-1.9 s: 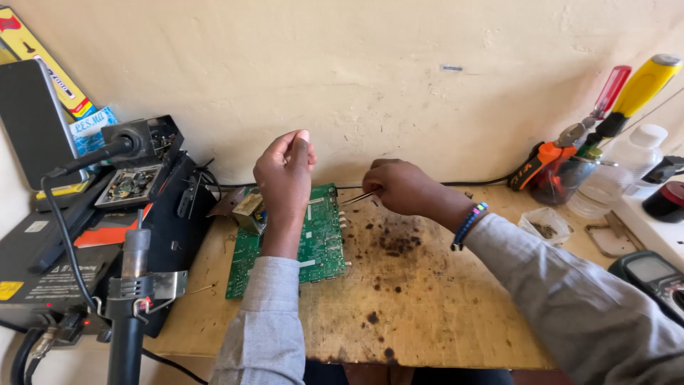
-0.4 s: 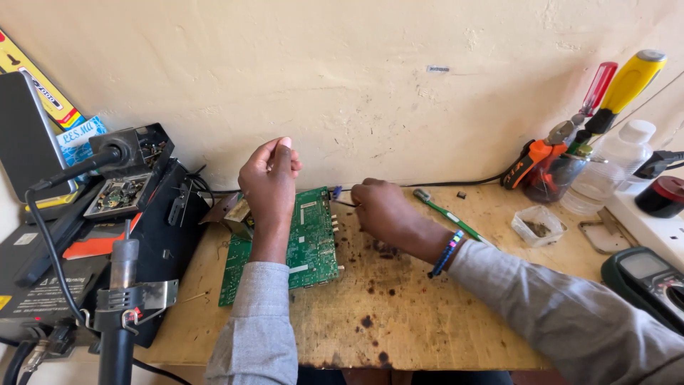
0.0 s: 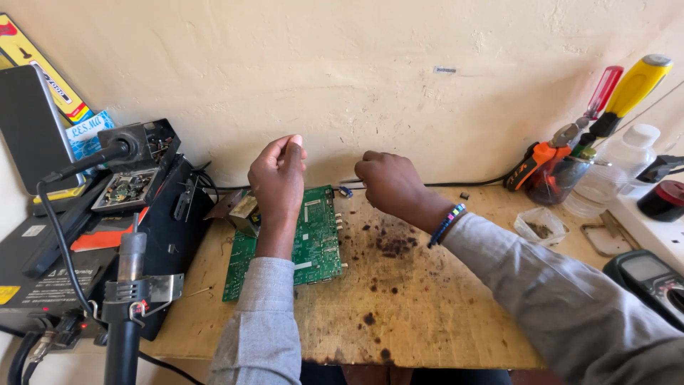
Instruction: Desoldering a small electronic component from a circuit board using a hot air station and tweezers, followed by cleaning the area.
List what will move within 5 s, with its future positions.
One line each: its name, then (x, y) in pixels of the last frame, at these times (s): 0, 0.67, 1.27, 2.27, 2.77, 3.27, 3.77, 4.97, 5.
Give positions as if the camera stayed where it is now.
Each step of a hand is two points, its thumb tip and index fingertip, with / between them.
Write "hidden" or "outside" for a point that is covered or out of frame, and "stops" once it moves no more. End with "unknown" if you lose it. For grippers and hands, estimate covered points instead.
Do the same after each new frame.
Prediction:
metal tweezers: (355, 186) (374, 198) (375, 189) (389, 183) (376, 190) (370, 190) (392, 188) (408, 203) (408, 203)
small blue connector: (345, 191) (352, 203) (356, 203) (360, 200) (358, 197) (359, 197) (367, 176) (396, 197) (396, 197)
left hand: (297, 143)/(300, 139) (300, 143)/(302, 138) (300, 142)/(303, 138) (306, 141)/(309, 137) (319, 129)/(323, 127) (320, 134)/(323, 131) stops
right hand: (369, 185)/(369, 186) (393, 196)/(387, 196) (395, 173)/(390, 183) (399, 175)/(400, 178) (396, 178)/(392, 188) (394, 178)/(390, 190) (407, 195)/(397, 188) (410, 203)/(405, 198) (410, 203)/(405, 199)

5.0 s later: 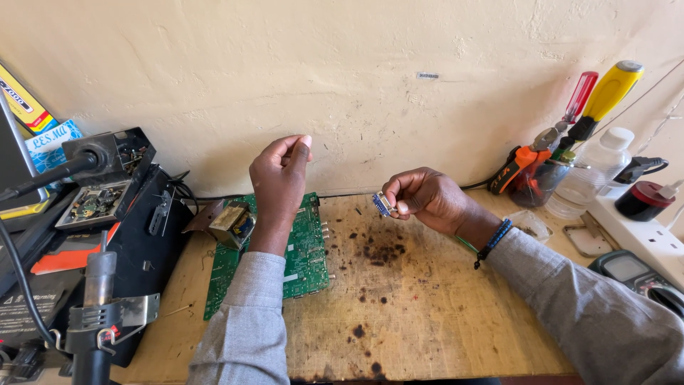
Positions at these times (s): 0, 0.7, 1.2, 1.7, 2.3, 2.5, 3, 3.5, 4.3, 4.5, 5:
metal tweezers: (394, 209) hidden hidden hidden (401, 233) (401, 220) (342, 260) (326, 307) (419, 158) (424, 154) (403, 154)
small blue connector: (382, 203) (386, 210) (388, 211) (390, 214) (385, 247) (378, 252) stops
green circuit board: (291, 252) (291, 252) (291, 252) (291, 252) (291, 252) (291, 252) (291, 252) (257, 267) (232, 280) stops
small metal transformer: (231, 225) (231, 225) (231, 225) (231, 225) (231, 225) (231, 225) (239, 202) (245, 183) (337, 185) (355, 185) (395, 186)
left hand: (305, 141)/(309, 137) (304, 140)/(306, 136) (304, 139)/(307, 135) (303, 140)/(307, 136) (271, 132)/(274, 129) (239, 137)/(247, 151) (260, 218)/(233, 210) (260, 188)/(245, 192) (359, 200)/(356, 196) (390, 199)/(396, 186) (390, 180)/(389, 182)
right hand: (396, 209)/(391, 204) (397, 212)/(391, 207) (396, 213)/(391, 209) (396, 214)/(390, 210) (409, 224)/(402, 221) (415, 211)/(408, 210) (338, 272)/(342, 256) (314, 299)/(319, 281) (412, 174)/(409, 170) (420, 170)/(411, 165) (400, 169)/(397, 167)

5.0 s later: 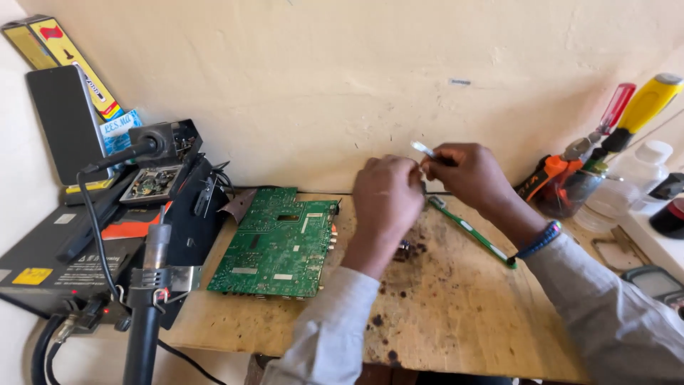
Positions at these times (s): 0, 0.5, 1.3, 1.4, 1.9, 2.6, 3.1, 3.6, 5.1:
metal tweezers: (430, 153) (344, 240) (343, 248) (341, 247) (337, 248) (334, 280) (403, 218) (511, 141) (458, 180)
green circuit board: (276, 245) (276, 245) (253, 245) (251, 242) (255, 240) (292, 237) (293, 249) (273, 250) (273, 250)
small metal transformer: (420, 184) (408, 194) stops
orange needle-nose pliers: (333, 230) (333, 230) (333, 230) (333, 230) (333, 230) (335, 249) (391, 207) (444, 139) (592, 147)
left hand: (415, 177)/(415, 179) (341, 156)/(344, 154) (304, 220)/(315, 205) (311, 207)/(314, 197) (321, 295)/(315, 243) (321, 244)/(318, 221) (328, 240)/(316, 194) (444, 219)/(425, 200) (584, 161)/(571, 146)
right hand: (426, 167)/(423, 166) (358, 237)/(358, 236) (349, 248)/(342, 245) (339, 252)/(332, 247) (349, 248)/(349, 243) (328, 289)/(326, 262) (406, 223)/(399, 198) (473, 158)/(468, 148) (426, 192)/(422, 188)

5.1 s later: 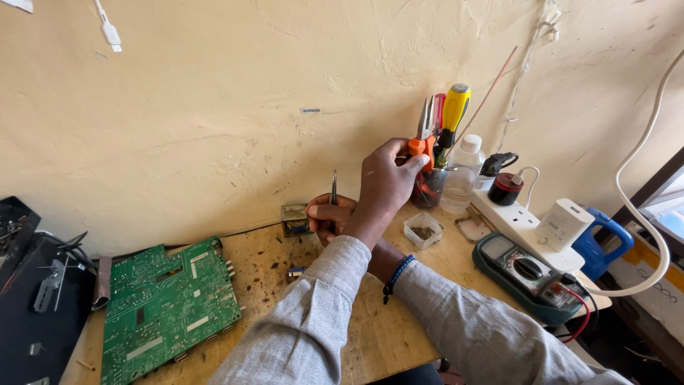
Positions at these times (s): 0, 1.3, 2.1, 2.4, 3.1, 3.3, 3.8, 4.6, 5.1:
metal tweezers: (335, 192) (355, 250) stops
orange needle-nose pliers: (421, 144) hidden hidden hidden hidden hidden (417, 161) stops
left hand: (427, 155)/(417, 144) (288, 207)/(286, 204) (285, 209)/(286, 206) (284, 211)/(286, 207) (281, 214)/(283, 212) (274, 211)/(279, 207) (236, 181)/(234, 177) (282, 219)/(288, 217) (281, 229)/(291, 227)
right hand: (312, 209)/(309, 205) (275, 201)/(294, 201) outside outside outside outside (303, 180)/(289, 180) (290, 274)/(287, 262) (319, 218)/(319, 214)

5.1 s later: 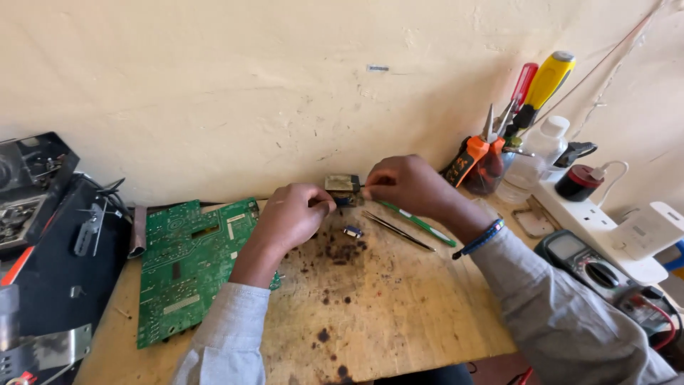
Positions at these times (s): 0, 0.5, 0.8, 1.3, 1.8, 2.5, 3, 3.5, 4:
small blue connector: (353, 231) (358, 230) (355, 229) (354, 202) (350, 190) (351, 187) (356, 234) stops
clear plastic bottle with white cap: (534, 158) (534, 158) (534, 158) (534, 158) (534, 158) (534, 158) (534, 158) (534, 158) (568, 124)
left hand: (327, 202)/(335, 200) (357, 241)/(354, 227) (354, 241)/(352, 224) (353, 215)/(347, 190) (349, 193)/(346, 181) (344, 192)/(338, 169) (320, 169)/(316, 179) (403, 138)/(403, 137) (571, 144)/(568, 152)
right hand: (366, 195)/(365, 190) (378, 185)/(380, 184) (377, 184)/(375, 183) (364, 204)/(361, 196) (356, 202)/(355, 183) (358, 194)/(356, 182) (366, 196)/(365, 196) (370, 176)/(371, 180) (377, 186)/(369, 195)

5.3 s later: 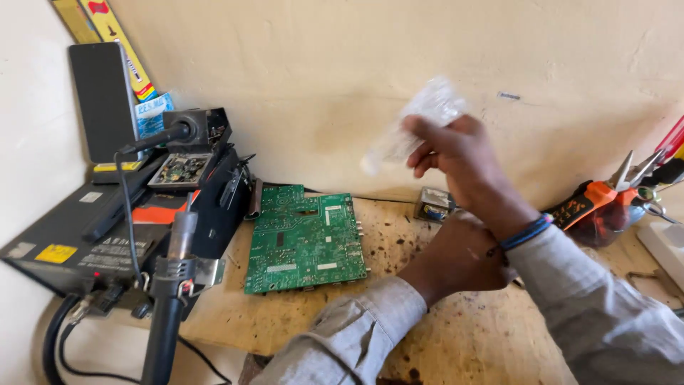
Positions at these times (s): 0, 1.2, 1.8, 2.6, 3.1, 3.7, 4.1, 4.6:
clear plastic bottle with white cap: (419, 123) (355, 159) (355, 158) (355, 153) (468, 123) (544, 122) outside (680, 218)
left hand: (500, 245)/(495, 263) (471, 234)/(463, 242) (468, 232)/(464, 235) (477, 230)/(468, 230) (471, 193)/(449, 138) (571, 146)/(524, 85) outside outside
right hand: (409, 124)/(412, 139) (348, 158)/(355, 156) (348, 155)/(354, 154) (349, 152)/(354, 151) (504, 108)/(474, 127) (450, 203)/(437, 173) (441, 206)/(429, 178) (447, 198)/(435, 174)

